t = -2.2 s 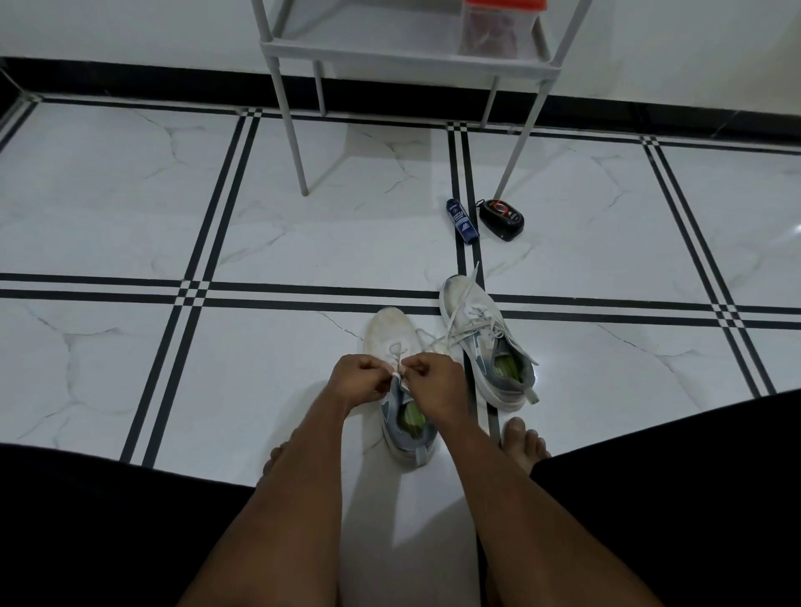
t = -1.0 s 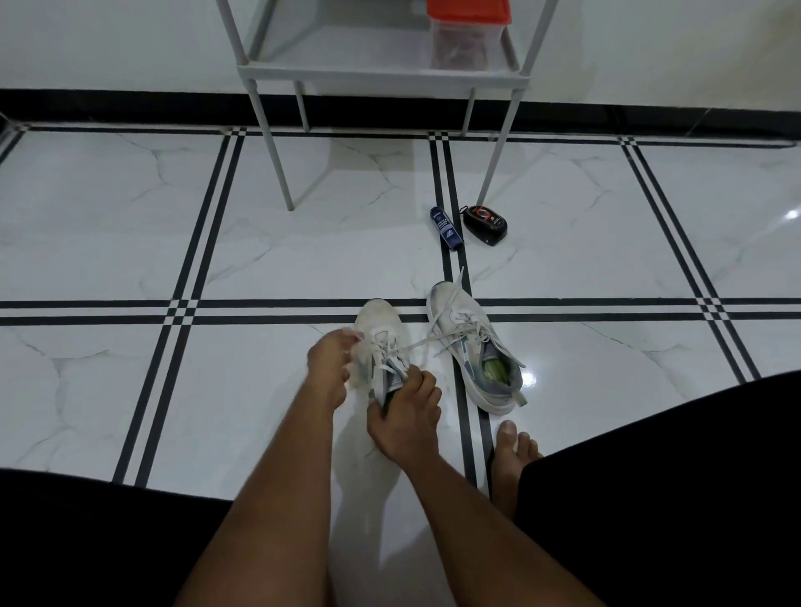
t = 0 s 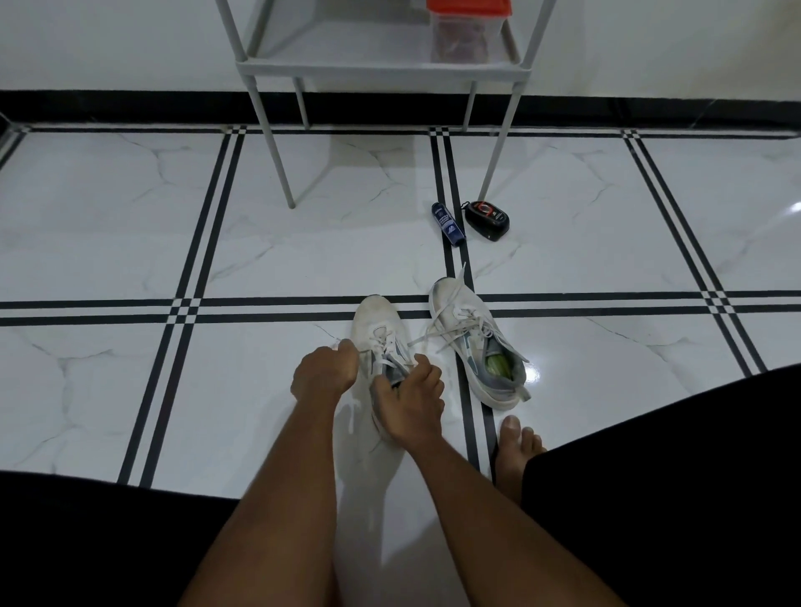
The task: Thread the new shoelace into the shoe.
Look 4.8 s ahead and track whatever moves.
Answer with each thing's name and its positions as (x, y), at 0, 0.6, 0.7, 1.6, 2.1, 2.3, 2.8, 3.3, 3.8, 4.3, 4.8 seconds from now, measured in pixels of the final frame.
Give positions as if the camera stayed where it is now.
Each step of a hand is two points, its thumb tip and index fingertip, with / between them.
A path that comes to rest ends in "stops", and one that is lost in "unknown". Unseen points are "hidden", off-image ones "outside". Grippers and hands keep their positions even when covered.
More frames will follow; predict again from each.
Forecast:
white shoelace: (379, 350) (391, 351) (396, 350) (405, 351) (402, 353) (402, 352) (400, 348) (402, 349) (404, 350) (401, 348) (414, 324)
left hand: (336, 345)/(333, 366) (377, 337)/(382, 337) (382, 346)/(391, 342) (393, 356)/(400, 353) (384, 356)/(392, 348) (395, 359)/(392, 347) (385, 356)/(378, 348) (387, 355)/(377, 347) (390, 354)/(387, 344) (387, 362)/(390, 327) (386, 358)/(371, 375)
right hand: (379, 377)/(416, 360) (409, 360)/(407, 362) (412, 358)/(408, 361) (420, 354)/(415, 359) (422, 353)/(416, 357) (419, 353)/(414, 359) (418, 354)/(413, 361) (421, 358)/(415, 360) (419, 361)/(412, 360) (407, 352)/(402, 354) (478, 258)/(463, 260)

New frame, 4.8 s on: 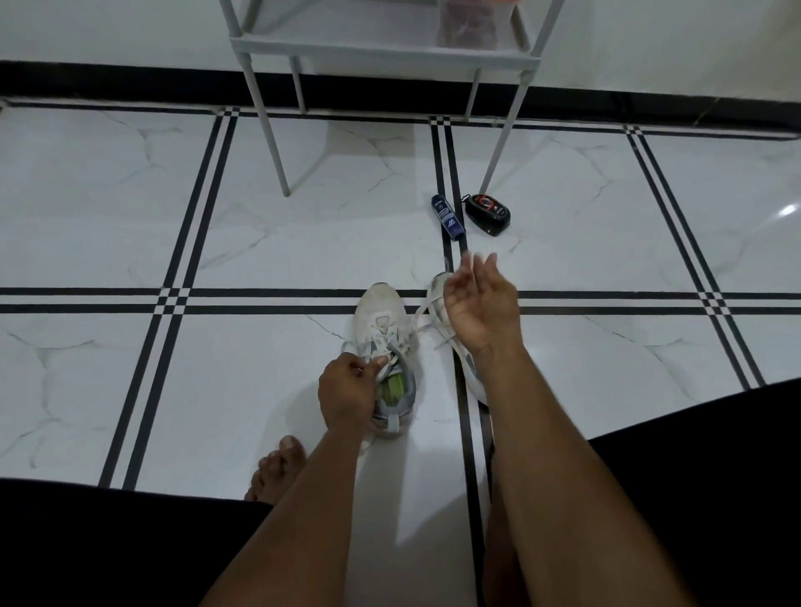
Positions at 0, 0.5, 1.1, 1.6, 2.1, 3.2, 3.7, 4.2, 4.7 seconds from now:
white shoelace: (413, 322) (410, 315) (396, 333) (393, 294) (398, 294) (403, 335) (398, 348) (387, 346) (387, 340)
left hand: (382, 355)/(367, 373) (380, 358)/(369, 358) (378, 357)/(368, 358) (336, 226)/(382, 253) (401, 238)/(397, 245) (380, 379)/(372, 379) (399, 367)/(394, 364) (376, 371)/(383, 360) (376, 377)/(390, 371)
right hand: (481, 255)/(464, 256) (449, 245)/(441, 251) (402, 316)/(399, 318) (382, 222)/(374, 239) (427, 216)/(422, 252) (472, 250)/(456, 262) (412, 350)/(405, 355) (399, 355)/(398, 361) (397, 367)/(391, 363)

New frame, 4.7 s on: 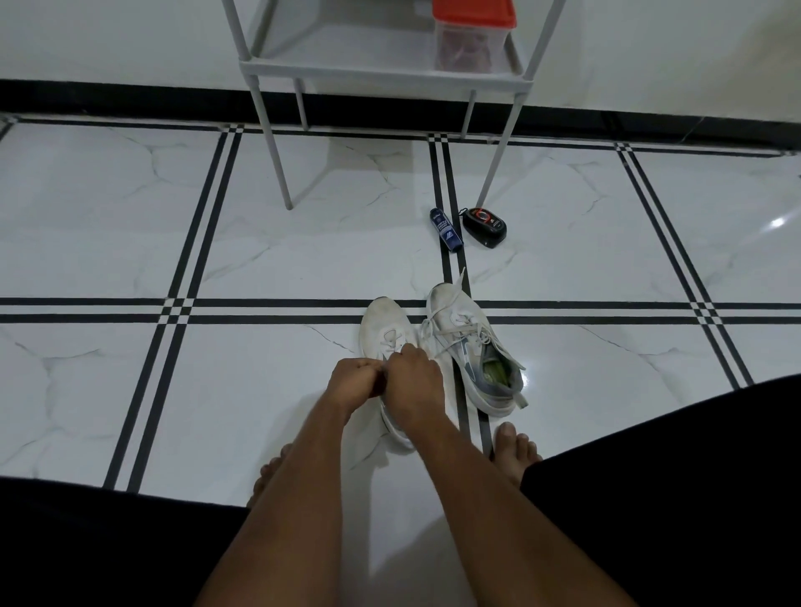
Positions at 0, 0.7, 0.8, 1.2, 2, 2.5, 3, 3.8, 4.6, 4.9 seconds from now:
white shoelace: (389, 348) (389, 348) (391, 343) (389, 347) (385, 346) (375, 341) (384, 298) (393, 246) (403, 234) (386, 296)
left hand: (378, 384)/(392, 378) (381, 375)/(373, 379) (370, 334)/(374, 336) (390, 357)/(379, 376) (384, 344)/(382, 378) (367, 352)/(373, 353) (363, 202)/(383, 219) (379, 98)/(389, 112) (404, 66)/(410, 75) (365, 221)/(345, 213)
right hand: (399, 374)/(393, 371) (385, 386)/(424, 369) (385, 383)/(418, 372) (388, 376)/(414, 374) (400, 353)/(395, 366) (392, 343)/(389, 347) (409, 214)/(396, 237) (425, 124)/(413, 141) (429, 85)/(426, 92) (403, 256)/(423, 259)

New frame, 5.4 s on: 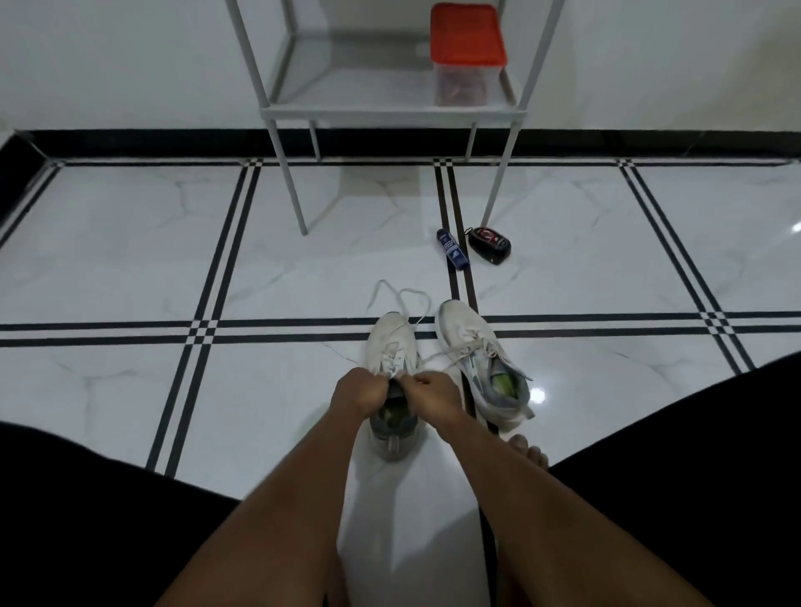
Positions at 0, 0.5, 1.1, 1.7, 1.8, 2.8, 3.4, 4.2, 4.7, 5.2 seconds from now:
white shoelace: (396, 350) (398, 356) (400, 334) (407, 291) (411, 286) (418, 269) (397, 351) stops
left hand: (384, 374)/(378, 390) (394, 375)/(389, 381) (386, 276)/(401, 285) (394, 159)/(404, 173) (401, 153)/(408, 162) (420, 120)/(422, 128) (381, 359)/(382, 367) (414, 285)/(422, 289) (409, 357)/(396, 362) (389, 309)/(395, 309)
right hand: (399, 373)/(404, 399) (419, 388)/(405, 385) (408, 267)/(397, 279) (415, 157)/(414, 197) (420, 158)/(412, 185) (435, 123)/(428, 139) (410, 361)/(414, 371) (387, 337)/(391, 356) (404, 330)/(415, 343) (411, 323)/(422, 334)

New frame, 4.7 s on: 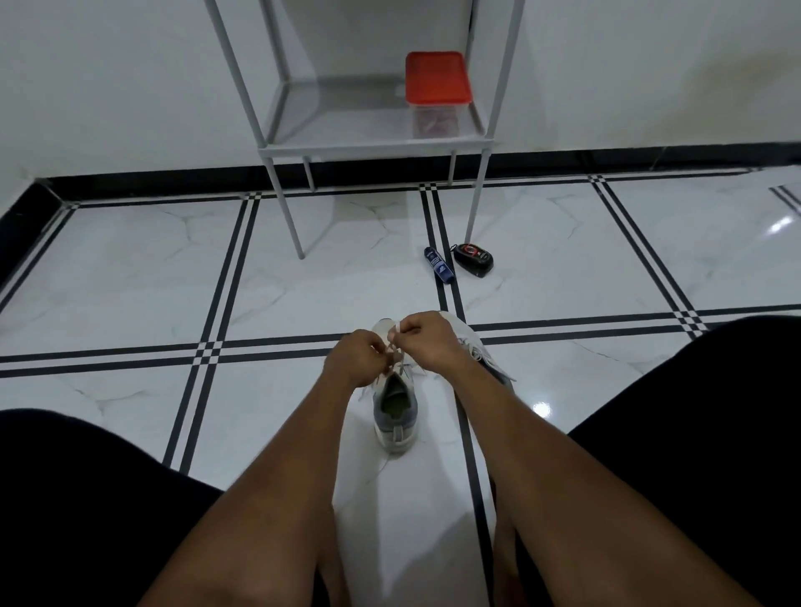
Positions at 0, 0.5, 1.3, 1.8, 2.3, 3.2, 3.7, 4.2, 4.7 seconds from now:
white shoelace: (393, 353) (389, 352) (386, 363) (384, 370) (393, 372) (385, 379) (385, 374) (382, 365) (382, 361)
left hand: (398, 362)/(386, 367) (378, 318)/(383, 318) (372, 378)/(373, 367) (360, 374)/(366, 378) (385, 377)/(381, 382) (345, 400)/(339, 383) (368, 382)/(357, 380) (370, 367)/(376, 367) (375, 347)/(378, 348)
right hand: (392, 337)/(403, 349) (398, 330)/(409, 341) (405, 390)/(399, 372) (412, 380)/(413, 385) (413, 386)/(409, 387) (417, 395)/(418, 386) (411, 372)/(435, 380) (390, 345)/(396, 348) (387, 346)/(393, 354)

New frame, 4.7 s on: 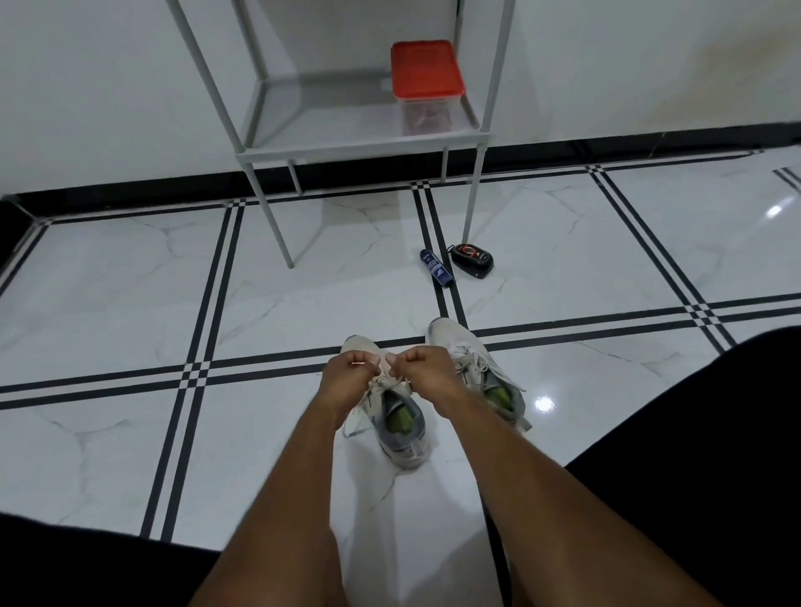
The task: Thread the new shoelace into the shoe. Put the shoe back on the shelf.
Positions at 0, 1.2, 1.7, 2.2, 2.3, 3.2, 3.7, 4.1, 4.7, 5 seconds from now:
white sneaker with green insole: (479, 373) (479, 373) (479, 373) (479, 373) (479, 373) (479, 373) (479, 373) (479, 373) (458, 378) (445, 377)
white shoelace: (382, 379) (385, 373) (388, 373) (386, 374) (387, 374) (382, 391) (379, 392) (376, 397) (392, 384) (390, 380)
left hand: (373, 365)/(376, 365) (387, 360)/(383, 364) (398, 380)/(388, 372) (386, 364)/(388, 374) (384, 363)/(384, 374) (347, 397)/(352, 394) (330, 404)/(339, 407) (326, 410)/(334, 416) (404, 405)/(378, 393) (402, 407)/(377, 402)
right hand: (387, 362)/(393, 371) (390, 350)/(390, 362) (387, 376)/(391, 373) (388, 369)/(394, 365) (387, 369)/(395, 367) (437, 398)/(432, 393) (444, 390)/(443, 399) (440, 403)/(438, 409) (468, 369)/(473, 388) (447, 392)/(458, 385)

